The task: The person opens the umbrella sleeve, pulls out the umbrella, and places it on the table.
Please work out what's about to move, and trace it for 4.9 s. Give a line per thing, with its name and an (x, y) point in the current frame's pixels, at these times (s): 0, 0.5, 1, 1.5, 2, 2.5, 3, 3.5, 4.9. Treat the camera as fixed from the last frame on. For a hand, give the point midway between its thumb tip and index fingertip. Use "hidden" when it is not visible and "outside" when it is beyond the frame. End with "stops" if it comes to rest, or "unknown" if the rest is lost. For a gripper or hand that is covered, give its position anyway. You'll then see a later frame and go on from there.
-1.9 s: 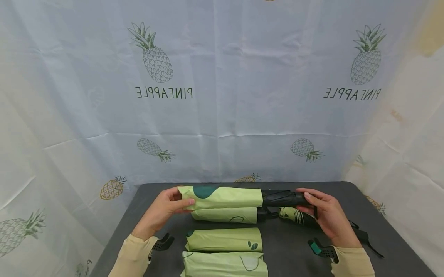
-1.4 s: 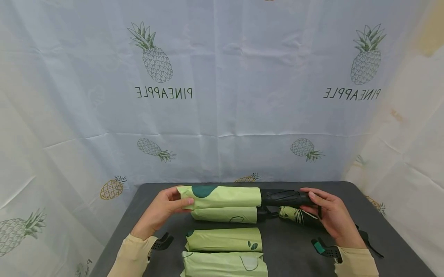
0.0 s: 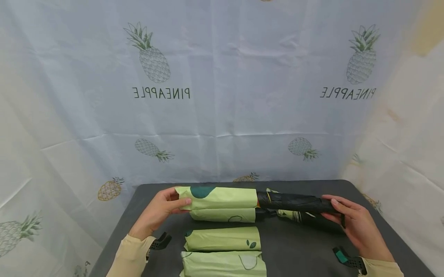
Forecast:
green umbrella sleeve with dark teal patch: (218, 198) (221, 210) (222, 229) (229, 232) (225, 220) stops
black umbrella with orange-yellow tip: (295, 202) (320, 220) (326, 233) (327, 237) stops
green umbrella sleeve with fruit outline: (222, 215) (222, 215) (222, 215) (222, 215) (222, 215) (222, 215) (223, 211) (223, 206) (221, 195)
black umbrella with red-pink tip: (261, 214) (261, 214) (261, 214) (261, 214) (261, 214) (261, 214) (260, 211) (262, 205) (266, 194)
left hand: (189, 201) (190, 209) (194, 225) (200, 235) (195, 222) (192, 206) (196, 215) (195, 207) (194, 198)
right hand: (332, 200) (356, 221) (359, 231) (361, 248) unknown

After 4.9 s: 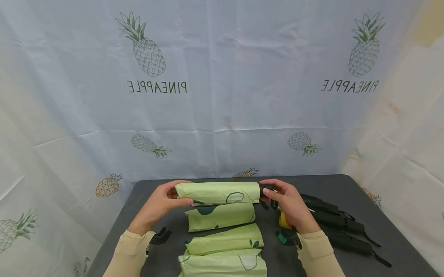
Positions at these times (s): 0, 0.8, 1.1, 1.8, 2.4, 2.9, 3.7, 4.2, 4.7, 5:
left hand: (191, 195) (190, 192) (190, 193) (188, 191) (188, 193) (186, 195) (182, 194) (183, 191) stops
right hand: (262, 187) (264, 185) (267, 184) (270, 181) (272, 180) (272, 180) (278, 179) (281, 178) (285, 178) (287, 178)

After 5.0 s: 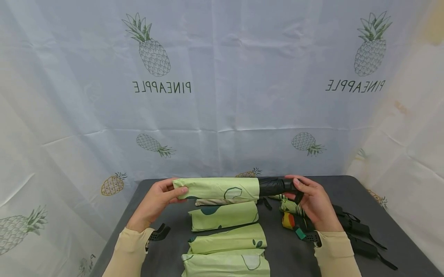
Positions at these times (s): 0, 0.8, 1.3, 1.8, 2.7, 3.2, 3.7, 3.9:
right hand: (291, 178) (296, 178) (300, 179) (301, 178) (305, 178) (306, 179) stops

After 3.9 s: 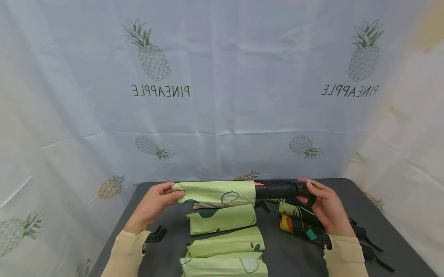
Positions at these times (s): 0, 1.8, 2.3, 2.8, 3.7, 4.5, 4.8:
green umbrella sleeve with fruit outline: (215, 192) (223, 229) stops
black umbrella with red-pink tip: (273, 189) (324, 246) (305, 243) (288, 241) stops
cream umbrella sleeve with leaf print: (215, 205) (215, 205) (215, 205) (215, 205) (219, 198) (210, 191) (212, 198)
left hand: (182, 195) (195, 237) (197, 230) (188, 206) (197, 207) (189, 196) (191, 200)
right hand: (306, 182) (367, 244) unknown

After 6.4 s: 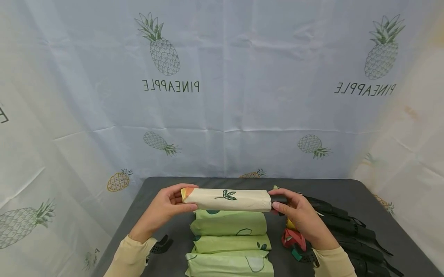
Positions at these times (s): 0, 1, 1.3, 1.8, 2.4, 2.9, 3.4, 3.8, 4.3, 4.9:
cream umbrella sleeve with leaf print: (226, 199) (225, 199) (225, 199) (223, 198) (221, 197) (220, 197) (219, 196) (215, 194) (214, 193) (210, 192)
black umbrella with yellow tip: (276, 200) (275, 201) (274, 201) (274, 201) (272, 200) (272, 200) (271, 199) (268, 197) stops
left hand: (195, 198) (193, 197) (193, 198) (190, 193) (187, 192) (186, 192) (185, 192) (180, 189) (179, 188) (176, 186)
right hand: (272, 200) (274, 197) (275, 197) (277, 195) (279, 194) (281, 194) (283, 193) (285, 192) (289, 191) (293, 190)

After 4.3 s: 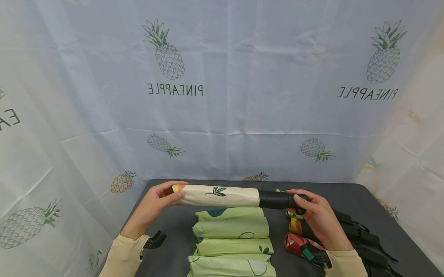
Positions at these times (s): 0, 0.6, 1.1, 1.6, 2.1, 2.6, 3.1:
cream umbrella sleeve with leaf print: (216, 195) (213, 194) (213, 194) (211, 193) (206, 192) (201, 189) hidden
left hand: (182, 190) (179, 188) (178, 188) (177, 187) (174, 185) (169, 183) unknown
right hand: (291, 194) (295, 193) (297, 193) (299, 192) (302, 191) (305, 191) unknown

